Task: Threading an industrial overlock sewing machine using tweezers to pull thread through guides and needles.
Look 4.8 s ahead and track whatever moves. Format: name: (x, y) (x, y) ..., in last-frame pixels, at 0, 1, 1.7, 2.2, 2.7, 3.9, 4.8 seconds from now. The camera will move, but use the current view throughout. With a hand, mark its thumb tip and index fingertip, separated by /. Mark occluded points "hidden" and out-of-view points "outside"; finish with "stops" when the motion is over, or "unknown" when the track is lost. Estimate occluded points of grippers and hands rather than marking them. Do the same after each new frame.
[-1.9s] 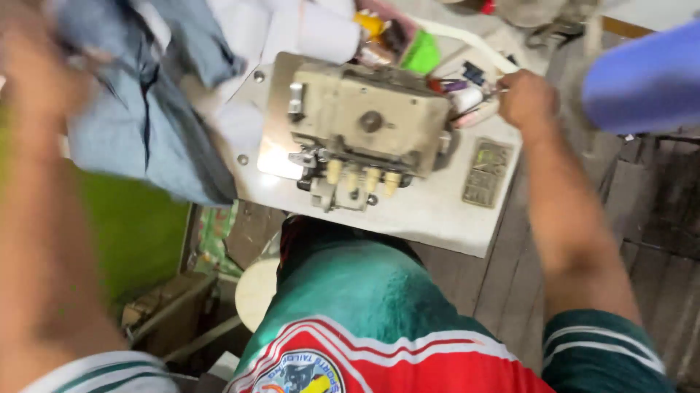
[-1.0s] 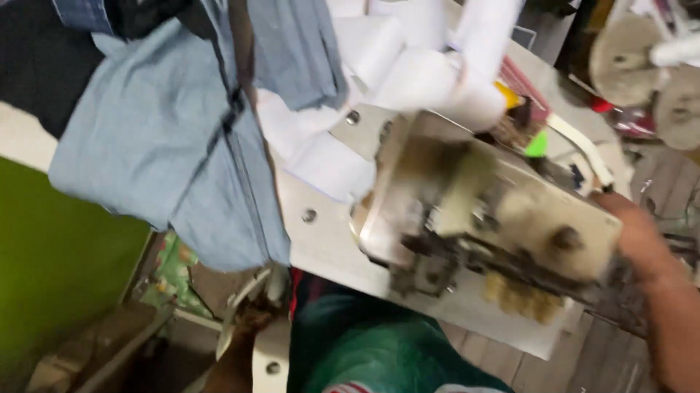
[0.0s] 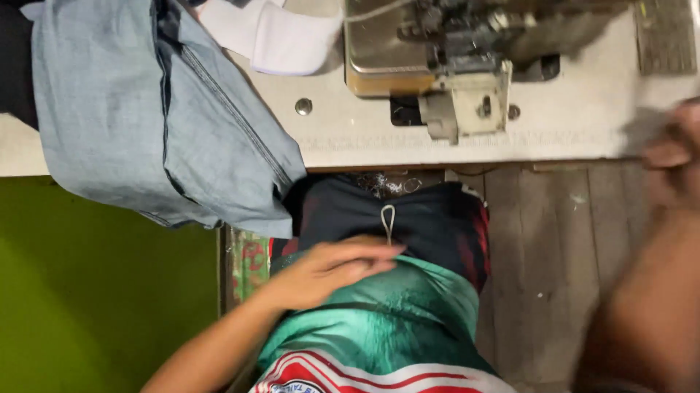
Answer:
metal tweezers: hidden (422, 161) (417, 144) (420, 145) (427, 172) (473, 87) (485, 97)
red thread snips: hidden (561, 182) (562, 173) (616, 91) (618, 79) (631, 86) (631, 86)
left hand: (366, 265)/(387, 244) (428, 170)/(437, 171) (422, 158)/(426, 152) (416, 152)/(417, 135) (425, 171)/(428, 158) (410, 142)/(418, 137) (457, 119)/(467, 97)
right hand: (657, 143)/(683, 124) (538, 182)/(525, 175) (520, 172)/(515, 160) (595, 102)/(612, 90) (593, 84)/(606, 83) (481, 94)/(475, 79) (505, 102)/(495, 98)

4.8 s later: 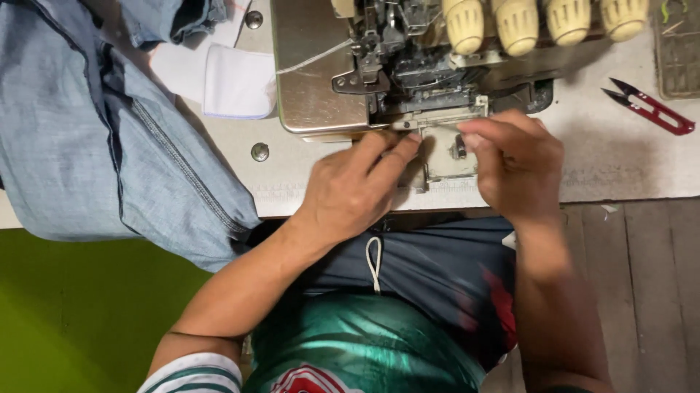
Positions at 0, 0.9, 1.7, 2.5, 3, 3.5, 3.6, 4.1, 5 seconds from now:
metal tweezers: (448, 128) (425, 111) (448, 155) (496, 199) (454, 272) (510, 292) (534, 285) outside outside
white thread: hidden hidden hidden hidden hidden (442, 256) (459, 256) (487, 151) outside
left hand: (407, 159)/(414, 136) (356, 178)/(360, 171) (429, 134)/(419, 139) (432, 226)/(461, 212) (388, 210)/(393, 209) (396, 219)/(410, 226) (403, 217)/(421, 228) (452, 188)/(453, 192) (436, 180)/(445, 182)
right hand: (473, 132)/(460, 129) (454, 118)/(429, 112) (453, 148)/(443, 151) (455, 218)/(457, 231) (435, 292)/(443, 303) (475, 293)/(476, 299) (495, 281)/(495, 287) outside outside

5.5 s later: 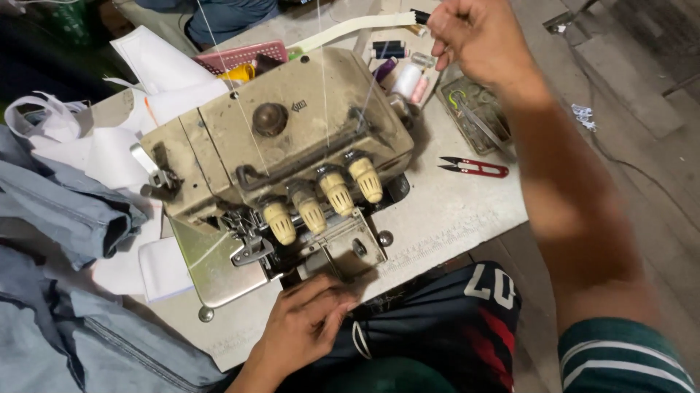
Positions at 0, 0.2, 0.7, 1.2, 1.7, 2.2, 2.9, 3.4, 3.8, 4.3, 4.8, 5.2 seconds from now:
red thread snips: (475, 167) (475, 167) (473, 164) (471, 162) (449, 120) (444, 126) (503, 193) (498, 311) (436, 365) (523, 324) (528, 311) (472, 315)
white thread: (370, 93) (367, 90) (478, 175) (483, 201) (487, 230) (492, 261) (440, 304) (406, 332) (385, 360) (405, 344) (402, 348) (321, 354)
left hand: (349, 301)/(357, 300) (360, 299)/(367, 299) (480, 177)/(483, 161) (472, 226)/(486, 227) (464, 236)/(497, 230) (475, 252)/(498, 251) (457, 283)/(452, 285) (390, 336)/(401, 337) (385, 365)/(390, 365) (362, 352)/(364, 362) (327, 358)/(329, 366) (261, 377)/(269, 381)
right hand: (433, 17)/(431, 30) (465, 10)/(463, 23) (484, 171)/(490, 159) (473, 166)/(474, 155) (450, 127)/(459, 117) (447, 133)/(460, 126) (472, 221)/(479, 212) (466, 307)/(465, 315) (397, 355)/(400, 348) (505, 311)/(494, 329) (510, 322)/(478, 325) (448, 323)/(436, 319)

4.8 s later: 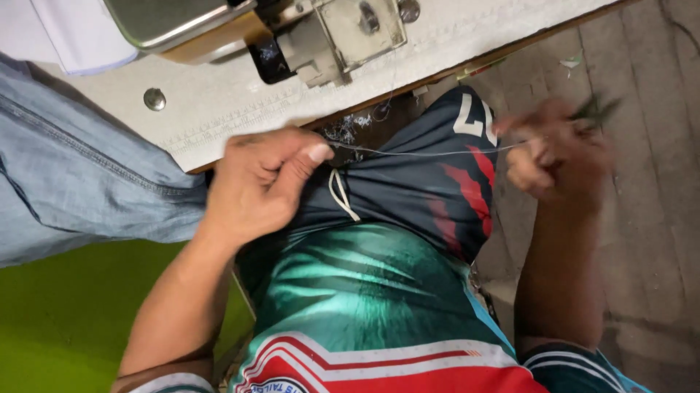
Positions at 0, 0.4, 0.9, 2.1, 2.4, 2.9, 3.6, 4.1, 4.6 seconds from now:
red thread snips: (588, 115) (502, 131) (470, 179) (532, 90) outside (467, 17) outside (431, 35) (446, 42)
white thread: (416, 152) (312, 158) (318, 189) (444, 87) outside outside (388, 26) (384, 41) (400, 43)
left hand: (323, 146)/(324, 160) (235, 167)/(247, 176) (194, 179)/(204, 186) (426, 85)/(426, 102) outside outside (385, 16)/(398, 40) (380, 22)/(383, 52) (387, 38)/(388, 55)
right hand: (554, 134)/(509, 141) (466, 144)/(453, 138) (440, 189)/(433, 198) (467, 76)/(466, 76) outside (424, 5)/(413, 6) outside (390, 45)/(395, 42) (411, 24)/(414, 30)

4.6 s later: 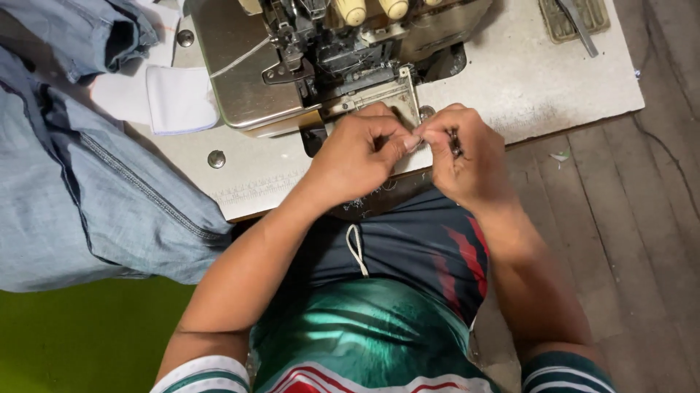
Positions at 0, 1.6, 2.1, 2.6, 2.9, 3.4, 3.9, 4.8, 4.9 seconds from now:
red thread snips: (455, 145) (520, 109) (453, 147) (573, 175) (580, 181) (612, 186) (669, 191) (591, 250) (588, 248)
white thread: (420, 142) (431, 143) (424, 145) (484, 154) (488, 159) (519, 164) (540, 154) (510, 206) (508, 206)
left hand: (410, 138)/(410, 149) (416, 138)/(417, 148) (416, 141)/(420, 149) (412, 130)/(416, 145) (420, 138)/(432, 140) (392, 141)/(422, 126) (484, 163)/(484, 146) (440, 131)/(463, 135) (432, 124)/(452, 143)
right hand: (429, 130)/(431, 134) (488, 104)/(480, 109) (432, 160)/(424, 134) (533, 158)/(530, 178) (541, 168)/(539, 190) (574, 176)/(569, 194) (622, 168)/(608, 188) (550, 246)/(552, 247) (547, 240)/(549, 246)

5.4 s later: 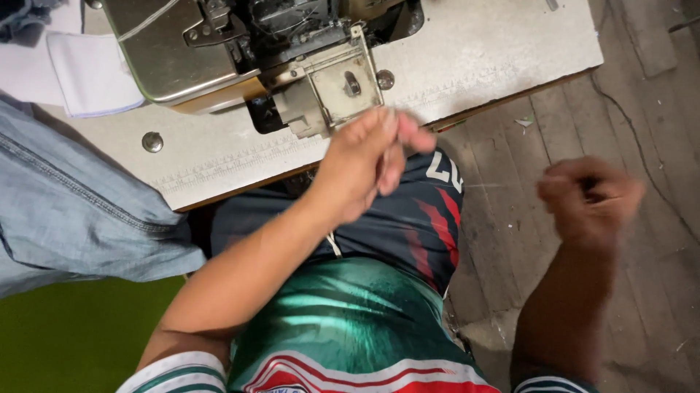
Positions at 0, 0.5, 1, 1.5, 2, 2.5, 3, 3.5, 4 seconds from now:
red thread snips: (592, 189) (586, 163) (595, 127) (612, 179) (460, 222) (466, 212) (455, 203) (402, 193) (394, 175)
white thread: (492, 186) (376, 186) (397, 157) (370, 161) (356, 171) (411, 212) (388, 191) (359, 207) (342, 177)
left hand: (395, 116)/(418, 131) (398, 217)/(410, 227) (437, 188)/(437, 204) (388, 199)/(393, 206) (396, 206)/(404, 226) (387, 204)/(393, 225) (284, 215)/(293, 188) (241, 197)/(273, 207) (323, 184)/(323, 168)
right hand: (550, 177)/(553, 192) (538, 155)/(539, 169) (552, 131)/(541, 142) (595, 165)/(585, 168) (414, 237)/(418, 195) (427, 218)/(433, 237) (422, 206)/(426, 212) (375, 199)/(373, 207) (366, 185)/(364, 193)

